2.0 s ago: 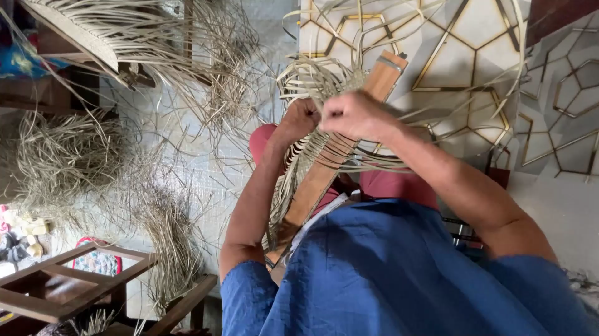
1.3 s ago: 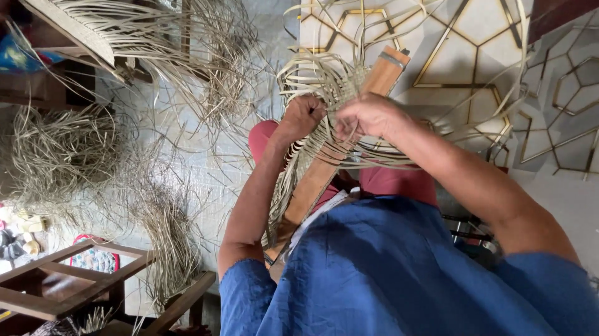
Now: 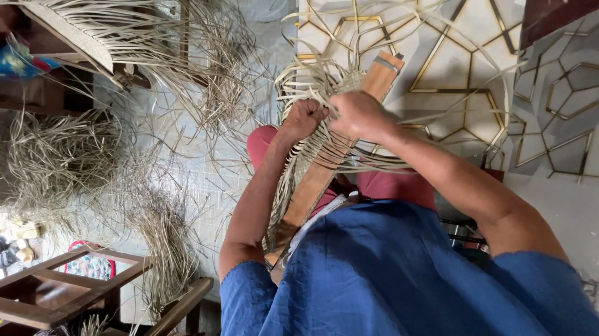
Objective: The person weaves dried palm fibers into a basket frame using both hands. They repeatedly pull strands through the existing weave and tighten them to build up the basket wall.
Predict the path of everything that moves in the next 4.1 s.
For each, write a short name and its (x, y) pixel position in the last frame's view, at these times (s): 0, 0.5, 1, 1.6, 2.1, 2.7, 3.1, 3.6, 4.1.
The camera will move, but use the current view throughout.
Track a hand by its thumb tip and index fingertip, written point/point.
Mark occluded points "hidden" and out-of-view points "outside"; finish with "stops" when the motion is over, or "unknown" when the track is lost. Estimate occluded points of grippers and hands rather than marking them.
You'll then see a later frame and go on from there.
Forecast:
left hand: (326, 111)/(315, 122) (327, 113)/(316, 119) (328, 113)/(316, 118) (325, 111)/(317, 120) (329, 106)/(318, 117) (332, 115)/(327, 116) (331, 117)/(319, 118) (331, 109)/(317, 117) (328, 108)/(326, 116)
right hand: (331, 128)/(340, 120) (336, 126)/(342, 121) (330, 101)/(342, 102) (323, 98)/(334, 95) (318, 116)/(339, 118) (346, 125)/(357, 120) (338, 94)/(348, 93) (348, 102)/(338, 98) (335, 125)/(352, 119)

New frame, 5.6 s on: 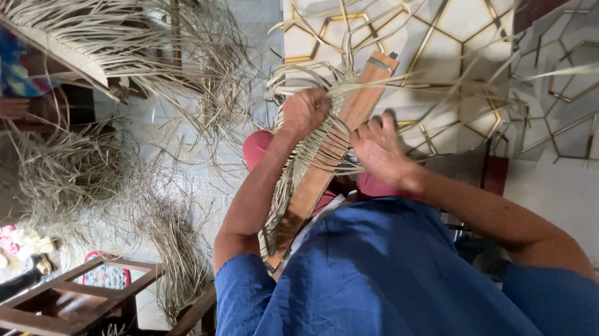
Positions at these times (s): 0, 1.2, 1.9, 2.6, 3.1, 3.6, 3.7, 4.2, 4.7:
left hand: (332, 102)/(327, 104) (328, 117)/(312, 108) (307, 93)/(286, 94) (210, 125)/(213, 121) (286, 103)/(282, 102) (310, 119)/(311, 124) (304, 123)/(297, 125) (308, 119)/(314, 117) (307, 116)/(309, 114)
right hand: (362, 143)/(362, 141) (332, 105)/(320, 101) (332, 110)/(332, 103) (332, 109)/(329, 105) (331, 96)/(318, 91) (313, 78)/(324, 79) (316, 74)/(320, 62) (307, 88)/(312, 89) (313, 120)/(321, 123)

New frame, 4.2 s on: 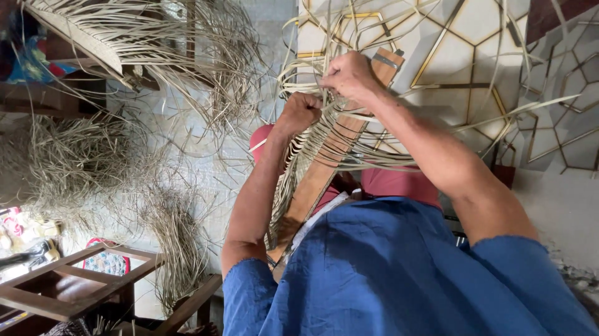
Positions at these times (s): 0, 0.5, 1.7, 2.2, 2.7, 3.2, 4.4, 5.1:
left hand: (319, 113)/(325, 112) (318, 110)/(321, 108) (331, 110)/(331, 107) (330, 109)/(329, 113) (328, 113)/(323, 115) (326, 107)/(323, 113) (331, 105)/(325, 112) (331, 104)/(325, 112)
right hand: (321, 82)/(326, 82) (325, 112)/(333, 116) (321, 110)/(331, 106) (336, 114)/(341, 122) (333, 87)/(333, 87) (329, 96)/(329, 93) (342, 122)/(350, 113) (342, 113)/(346, 113)

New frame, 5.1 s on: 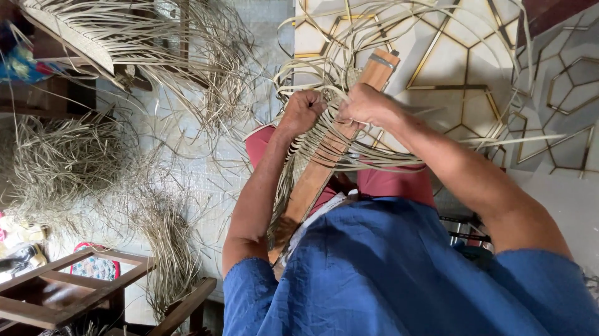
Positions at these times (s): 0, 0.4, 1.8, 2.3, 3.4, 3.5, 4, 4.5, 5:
left hand: (325, 105)/(319, 112) (327, 107)/(315, 111) (329, 102)/(323, 111) (329, 105)/(319, 109) (337, 101)/(332, 108) (338, 99)/(326, 110) (341, 103)/(335, 95) (283, 35)/(267, 42) (336, 105)/(322, 101)
right hand: (337, 114)/(341, 114) (336, 86)/(338, 83) (339, 113)/(343, 120) (338, 86)/(339, 82) (400, 67)/(423, 59) (480, 36)/(521, 5) (352, 137)/(355, 110) (362, 135)/(369, 144) (347, 99)/(334, 92)

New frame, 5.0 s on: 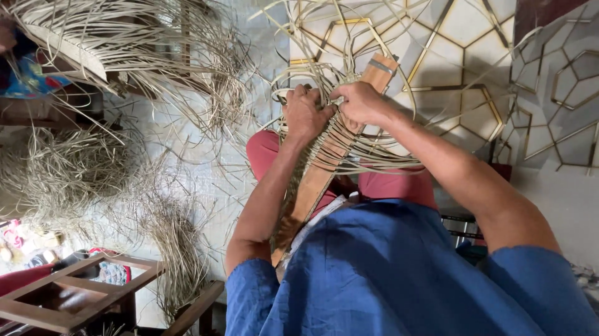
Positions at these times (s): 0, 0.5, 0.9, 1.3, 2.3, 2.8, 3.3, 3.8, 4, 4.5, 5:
left hand: (334, 112)/(320, 109) (335, 113)/(317, 105) (318, 91)/(304, 95) (334, 105)/(333, 108) (164, 165)/(137, 186) (334, 130)/(336, 121) (341, 125)/(335, 111) (312, 105)/(310, 106) (304, 113)/(294, 127) (320, 111)/(314, 113) (317, 121)/(323, 120)
right hand: (344, 105)/(332, 99) (337, 103)/(331, 100) (338, 103)/(336, 97) (341, 104)/(337, 99) (337, 98)/(328, 91) (336, 101)/(327, 91) (342, 103)/(333, 88) (338, 103)/(329, 92) (328, 89)/(322, 89) (318, 101)/(322, 93) (334, 93)/(334, 99)

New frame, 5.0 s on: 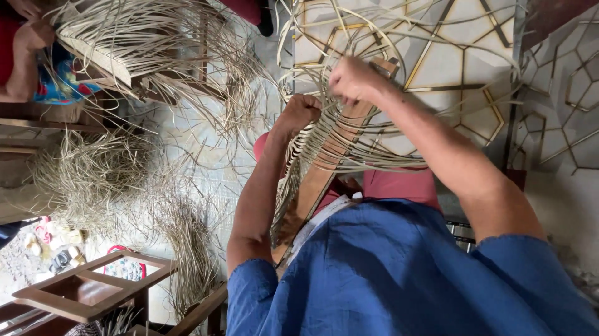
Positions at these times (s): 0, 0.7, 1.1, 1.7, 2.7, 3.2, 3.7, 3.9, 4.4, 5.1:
left hand: (317, 117)/(323, 116) (317, 112)/(322, 112) (320, 112)/(322, 115) (324, 109)/(321, 116) (323, 107)/(320, 114) (326, 104)/(319, 113) (325, 108)/(319, 114) (326, 108)/(320, 113) (327, 107)/(323, 112) (330, 100)/(324, 111)
right hand: (333, 89)/(332, 95) (316, 88)/(321, 88) (323, 113)/(326, 108) (335, 116)/(344, 116) (324, 98)/(334, 101) (323, 104)/(330, 106) (337, 112)/(338, 123) (337, 107)/(336, 108) (329, 93)/(335, 95) (342, 108)/(347, 106)

